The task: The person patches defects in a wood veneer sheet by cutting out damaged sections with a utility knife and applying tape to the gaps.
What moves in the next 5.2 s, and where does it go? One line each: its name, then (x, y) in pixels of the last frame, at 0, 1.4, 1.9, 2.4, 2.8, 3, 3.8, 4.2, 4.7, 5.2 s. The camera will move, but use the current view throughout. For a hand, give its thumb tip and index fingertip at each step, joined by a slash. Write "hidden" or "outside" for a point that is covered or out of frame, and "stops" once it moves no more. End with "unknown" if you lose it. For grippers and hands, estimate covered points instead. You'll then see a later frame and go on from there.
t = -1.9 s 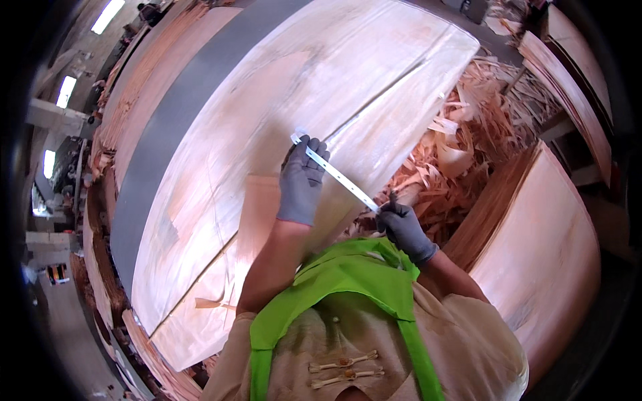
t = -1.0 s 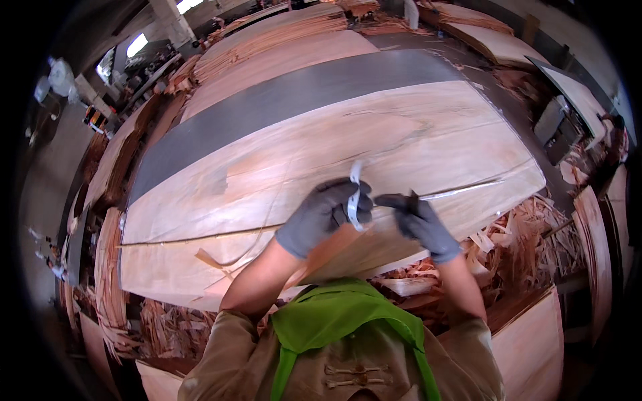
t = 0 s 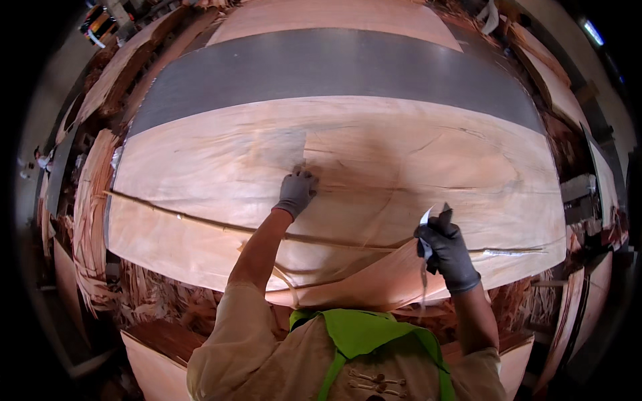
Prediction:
black utility knife: (433, 236) (367, 190) (369, 183) (425, 183) (433, 173) (373, 175) (335, 154) (309, 184) (409, 200) (421, 210)
white tape strip: (424, 251) (351, 180) (355, 195) (414, 179) (420, 177) (355, 163) (319, 172) (303, 162) (398, 191) (421, 201)
small veneer offcut: (321, 168) (301, 158) (308, 158) (311, 150) (315, 173) (308, 249) hidden hidden hidden hidden
left hand: (313, 189)/(314, 180) (265, 155)/(264, 152) (310, 140)/(309, 134) (318, 178)/(319, 175) (319, 206)/(321, 205) (313, 235)/(320, 234) (317, 143)/(323, 139) (308, 147)/(322, 143) (378, 193)/(393, 184) (380, 189)/(392, 183)
right hand: (424, 228)/(422, 235) (353, 182)/(353, 191) (356, 177)/(356, 184) (418, 169)/(413, 174) (419, 160)/(421, 165) (359, 167)/(358, 175) (325, 147)/(325, 154) (305, 173)/(302, 176) (396, 191)/(396, 195) (417, 209)/(414, 212)

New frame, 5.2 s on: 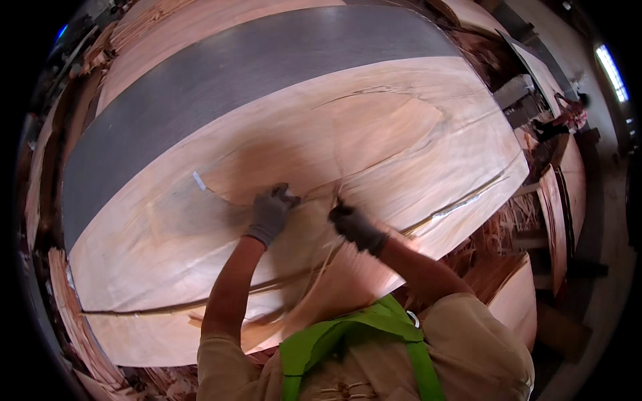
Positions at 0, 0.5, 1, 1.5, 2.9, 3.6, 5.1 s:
black utility knife: (339, 213) (395, 163) (397, 174) (346, 111) (428, 119) (371, 96) (450, 295)
white tape strip: (335, 202) (389, 169) (384, 163) (334, 107) (415, 114) (353, 95) hidden
left hand: (287, 206)/(298, 194) (373, 178)/(380, 163) (362, 158)/(367, 145) (321, 117)/(328, 105) (390, 109)/(391, 108) (339, 103)/(339, 88) (423, 212)/(426, 204)
right hand: (334, 214)/(333, 217) (384, 163)/(384, 167) (385, 172)/(384, 178) (332, 106)/(332, 109) (420, 112)/(419, 112) (361, 97)/(363, 93) (445, 287)/(443, 292)

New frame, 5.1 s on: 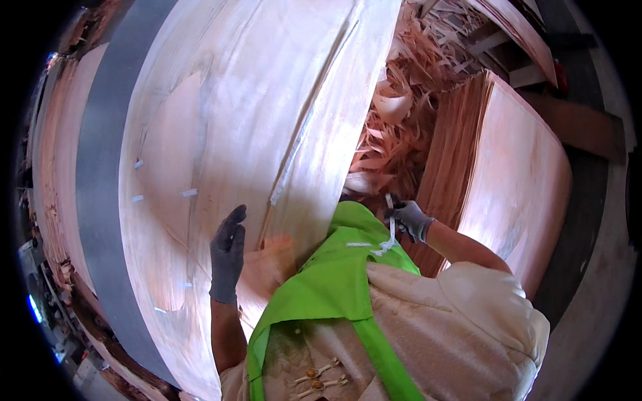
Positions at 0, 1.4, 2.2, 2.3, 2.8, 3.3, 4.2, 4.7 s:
black utility knife: (398, 215) (236, 99) (246, 79) (238, 85) (183, 91) (205, 89) (241, 119) (194, 68)
white tape strip: (390, 229) (203, 95) (220, 82) (222, 91) (167, 95) (183, 97) (226, 114) (209, 104)
left hand: (240, 229)/(241, 211) (187, 86)/(185, 85) (203, 93)/(216, 77) (202, 91)/(214, 75) (174, 131)/(171, 117) (177, 112)/(185, 96) (219, 117)/(216, 99) (165, 102)/(157, 89)
right hand: (384, 211)/(386, 216) (227, 103)/(231, 109) (235, 84)/(238, 90) (226, 93)/(230, 98) (166, 93)/(169, 97) (190, 94)/(192, 94) (226, 119)/(229, 123) (179, 76)/(183, 75)

